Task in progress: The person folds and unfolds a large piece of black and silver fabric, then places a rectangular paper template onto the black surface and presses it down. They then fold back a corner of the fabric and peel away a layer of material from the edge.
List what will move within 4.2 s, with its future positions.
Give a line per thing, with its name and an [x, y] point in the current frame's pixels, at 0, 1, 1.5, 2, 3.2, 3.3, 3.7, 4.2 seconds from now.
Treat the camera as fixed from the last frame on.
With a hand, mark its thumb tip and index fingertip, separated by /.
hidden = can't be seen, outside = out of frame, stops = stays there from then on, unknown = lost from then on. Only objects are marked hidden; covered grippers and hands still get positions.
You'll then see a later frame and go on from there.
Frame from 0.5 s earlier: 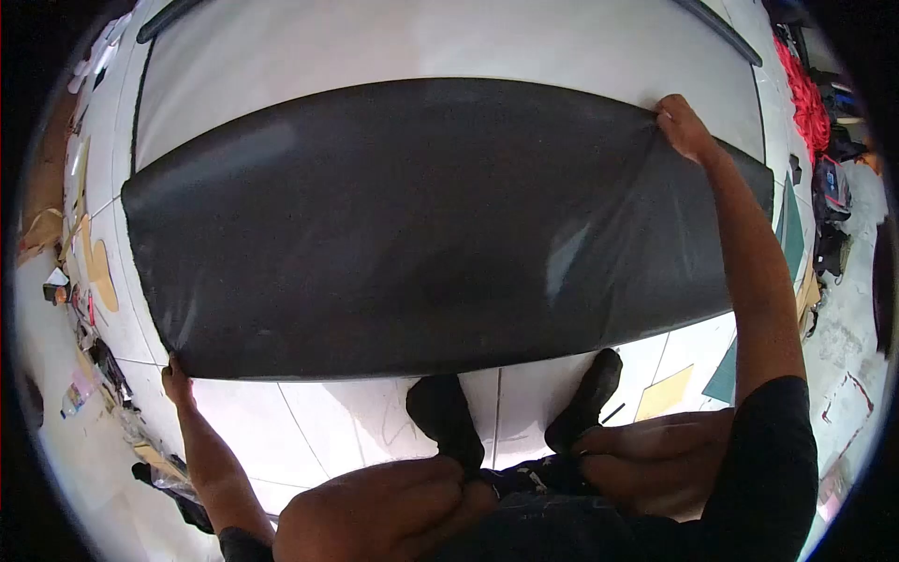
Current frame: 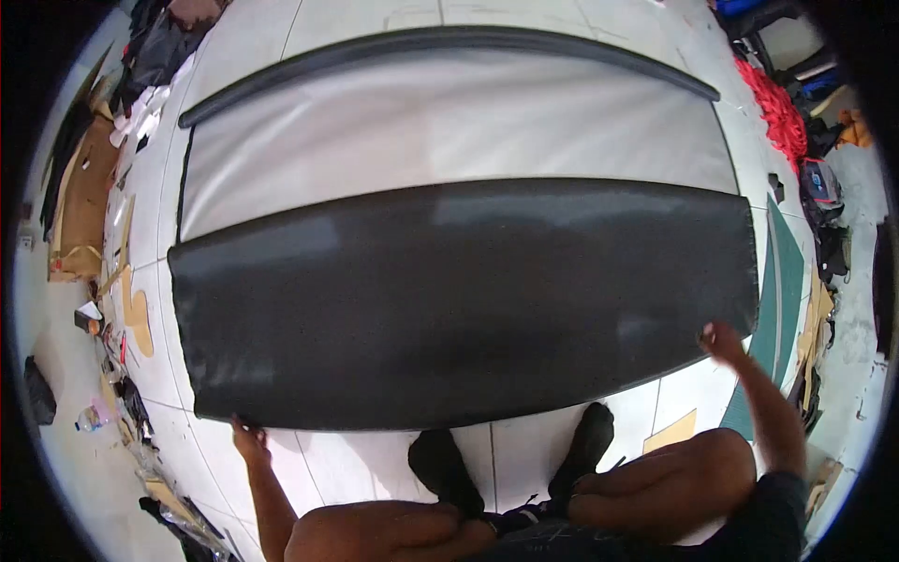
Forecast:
black and silver fabric sheet: [457, 274] [537, 333] [557, 207] [517, 148] [539, 233] [543, 253] [583, 270] [627, 254]
left hand: [233, 415]/[246, 414] [251, 463]/[258, 455] [283, 253]/[249, 231] [382, 257]/[351, 223] [286, 386]/[283, 380] [278, 410]/[281, 405] [263, 361]/[251, 353] [500, 202]/[490, 180]
right hand: [696, 338]/[706, 329] [760, 392]/[756, 380] [707, 246]/[719, 222] [634, 242]/[643, 211] [688, 328]/[685, 328] [687, 355]/[682, 353] [729, 346]/[722, 350] [754, 329]/[744, 338]

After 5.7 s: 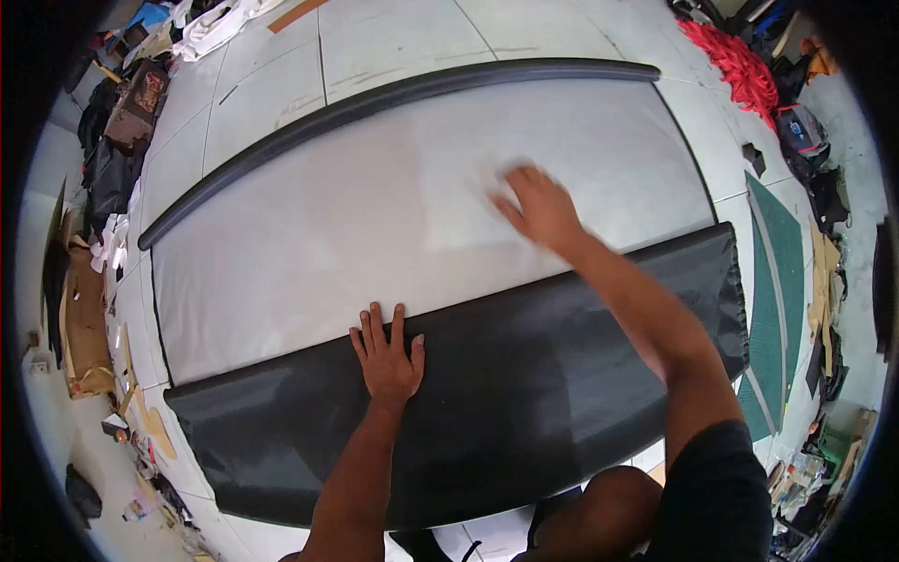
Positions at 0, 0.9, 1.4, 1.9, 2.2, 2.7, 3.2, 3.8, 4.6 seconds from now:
black and silver fabric sheet: [457, 351] [432, 386] [443, 418] [382, 433] [393, 318] [324, 270] [364, 255] [437, 263] [427, 350]
left hand: [417, 336]/[397, 306] [281, 517]/[292, 513] [279, 538]/[283, 531] [130, 432]/[135, 419] [293, 427]/[253, 406] [298, 380]/[267, 358] [256, 386]/[235, 381] [236, 420]/[241, 415] [212, 486]/[220, 480]
right hand: [501, 199]/[509, 177] [694, 393]/[686, 387] [712, 418]/[707, 410] [767, 241]/[761, 222] [562, 369]/[578, 331] [531, 325]/[539, 279] [564, 308]/[585, 280] [640, 310]/[638, 310] [660, 368]/[680, 348]

